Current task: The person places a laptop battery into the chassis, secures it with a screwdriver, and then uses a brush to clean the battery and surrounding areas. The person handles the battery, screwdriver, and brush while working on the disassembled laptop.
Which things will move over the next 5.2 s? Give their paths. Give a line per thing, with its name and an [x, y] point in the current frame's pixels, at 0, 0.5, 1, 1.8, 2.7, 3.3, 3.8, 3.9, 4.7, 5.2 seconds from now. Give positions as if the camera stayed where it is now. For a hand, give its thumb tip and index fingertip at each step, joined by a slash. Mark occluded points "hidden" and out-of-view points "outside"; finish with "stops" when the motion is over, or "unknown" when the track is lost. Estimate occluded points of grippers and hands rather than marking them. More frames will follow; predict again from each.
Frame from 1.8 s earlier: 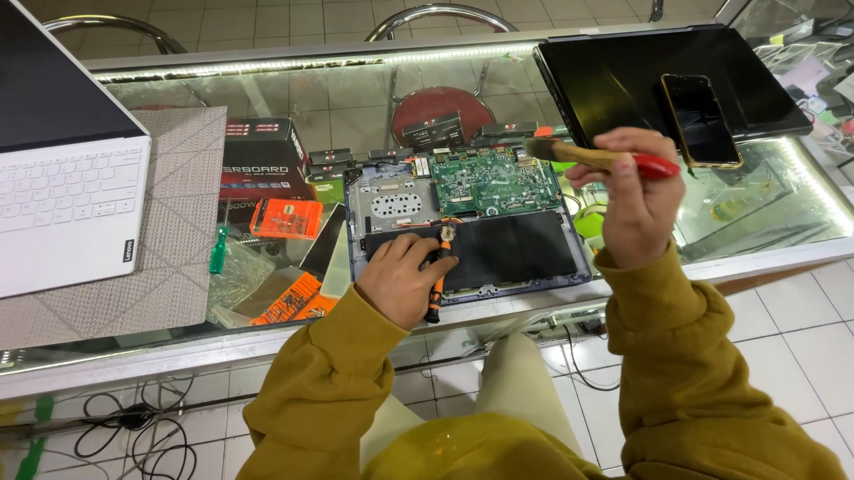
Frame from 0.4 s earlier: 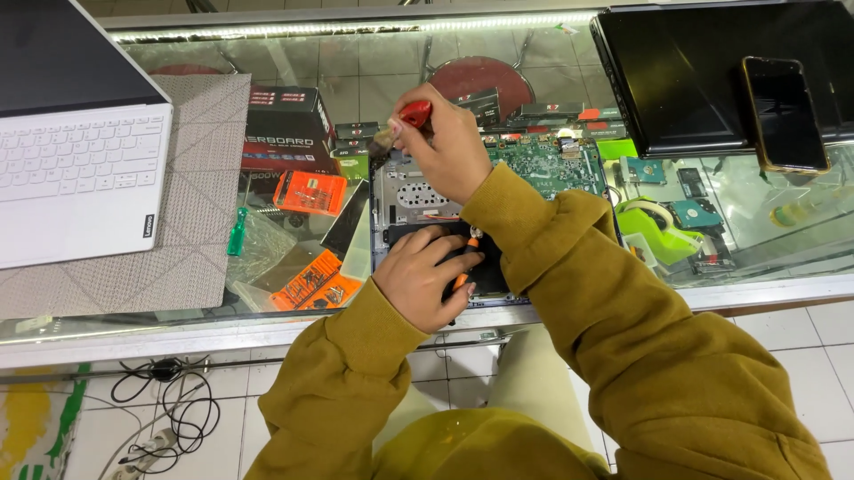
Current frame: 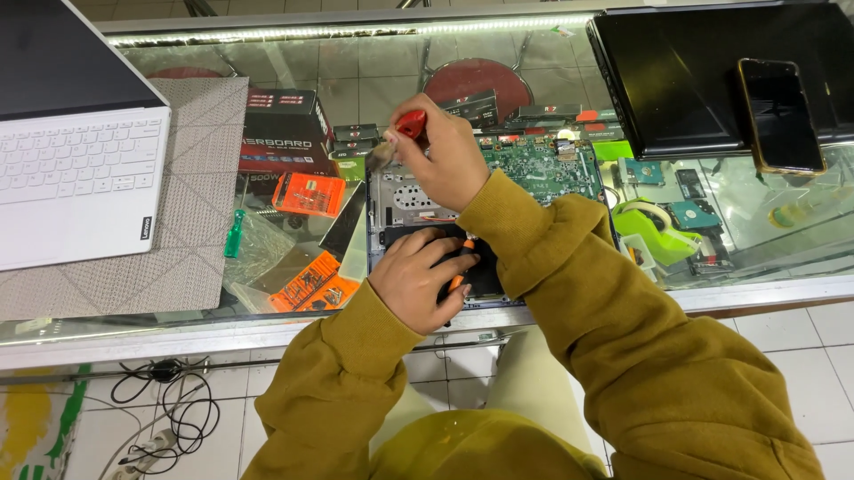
red-handled paintbrush: [395, 139] [405, 134] [405, 134] [400, 128] [401, 133] [394, 141] [407, 125] [389, 148] [393, 138] [395, 137]

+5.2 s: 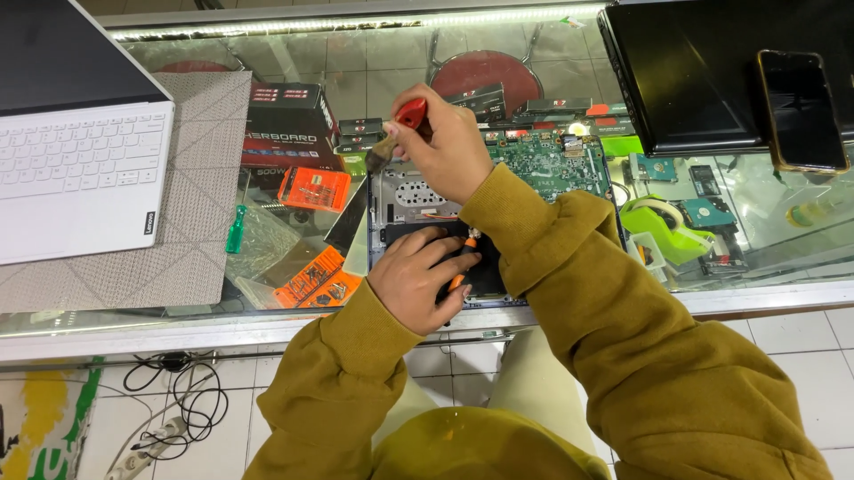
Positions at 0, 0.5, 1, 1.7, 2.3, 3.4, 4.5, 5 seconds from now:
red-handled paintbrush: [395, 133] [405, 123] [397, 136] [421, 101] [432, 170] [396, 275] [485, 296] [475, 313]
orange and black screwdriver: [463, 264] [461, 266] [450, 266] [448, 266] [364, 128] [405, 146] [404, 151] [403, 153]
left hand: [466, 281]/[475, 257] [463, 280]/[470, 244] [447, 297]/[438, 263] [423, 285]/[426, 271] [346, 158]/[357, 163] [393, 158]/[387, 165] [384, 163]/[383, 164] [382, 168]/[381, 169]
right hand: [388, 124]/[394, 119] [394, 118]/[401, 116] [386, 131]/[393, 130] [417, 88]/[423, 86] [431, 168]/[431, 157] [382, 279]/[389, 269] [481, 275]/[492, 276] [473, 308]/[477, 296]

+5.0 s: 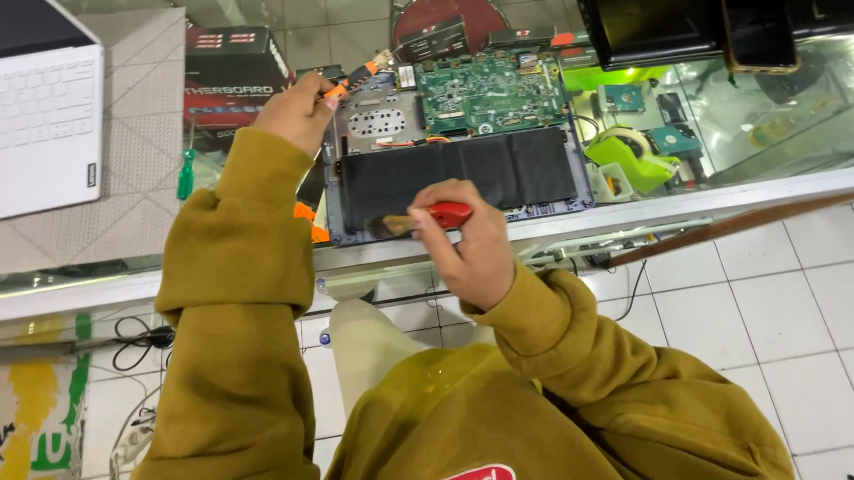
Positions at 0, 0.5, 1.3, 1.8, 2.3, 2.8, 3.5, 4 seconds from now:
red-handled paintbrush: [422, 219] [674, 202] [619, 46] [634, 28] [645, 105] [656, 163] [454, 99] [450, 81]
left hand: [330, 98]/[330, 100] [327, 101]/[327, 103] [324, 105]/[325, 105] [340, 111]/[340, 97] [341, 113]/[340, 98] [343, 117]/[344, 98] [342, 118]/[333, 99] [337, 112]/[333, 97]
right hand: [418, 213]/[423, 203] [694, 180]/[709, 187] [625, 26]/[632, 31] outside/[648, 11] [670, 80]/[668, 86] [679, 139]/[674, 138] [440, 91]/[448, 85] [443, 62]/[451, 67]

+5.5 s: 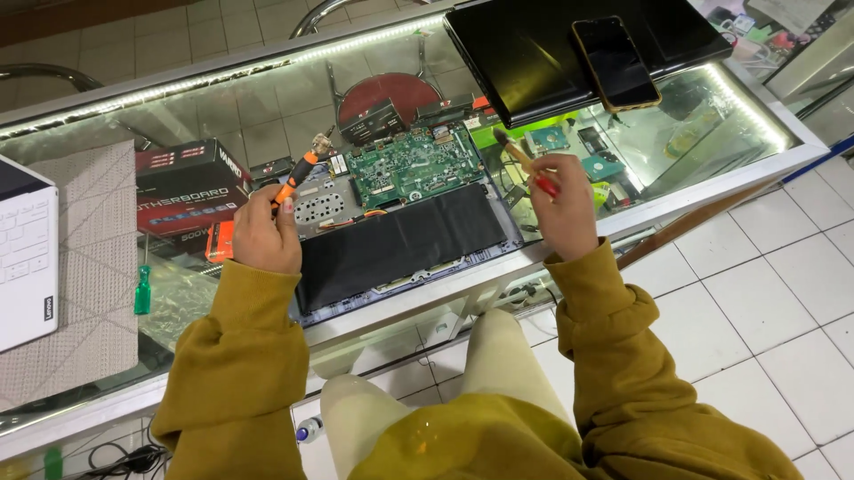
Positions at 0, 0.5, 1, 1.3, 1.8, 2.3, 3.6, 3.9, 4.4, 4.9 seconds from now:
red-handled paintbrush: [526, 163] [500, 167] stops
orange and black screwdriver: [299, 172] [425, 174] [501, 151] [481, 148] [498, 174] stops
left hand: [282, 201]/[281, 194] [416, 211]/[408, 194] [323, 233]/[326, 219] [311, 247]/[313, 237] [301, 258]/[307, 248] [320, 236]/[323, 223] [328, 223]/[331, 224] [338, 226]/[339, 225] stops
right hand: [534, 182]/[535, 167] [413, 202]/[412, 206] [500, 162]/[515, 171] [477, 158]/[497, 147] [344, 221]/[344, 219] [343, 216]/[345, 219] [361, 218]/[365, 217] stops

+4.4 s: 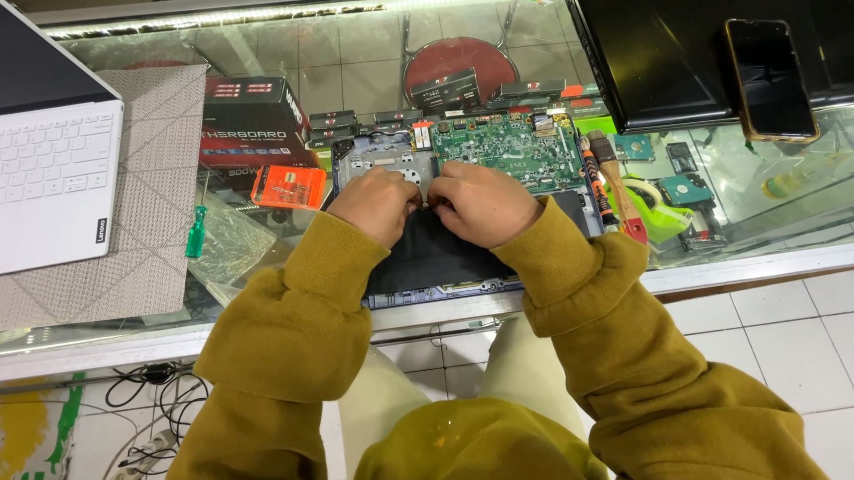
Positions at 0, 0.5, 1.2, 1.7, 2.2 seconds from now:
battery cable with white connector: [426, 203] [428, 204] [412, 208] [389, 211] [384, 213]
left hand: [411, 204]/[412, 205] [411, 208]/[414, 206] [363, 189]/[365, 188] [373, 211]/[372, 207] [373, 218]/[367, 210]
right hand: [442, 207]/[438, 202] [445, 203]/[444, 200] [432, 203]/[426, 197] [410, 208]/[410, 208] [407, 203]/[410, 215]

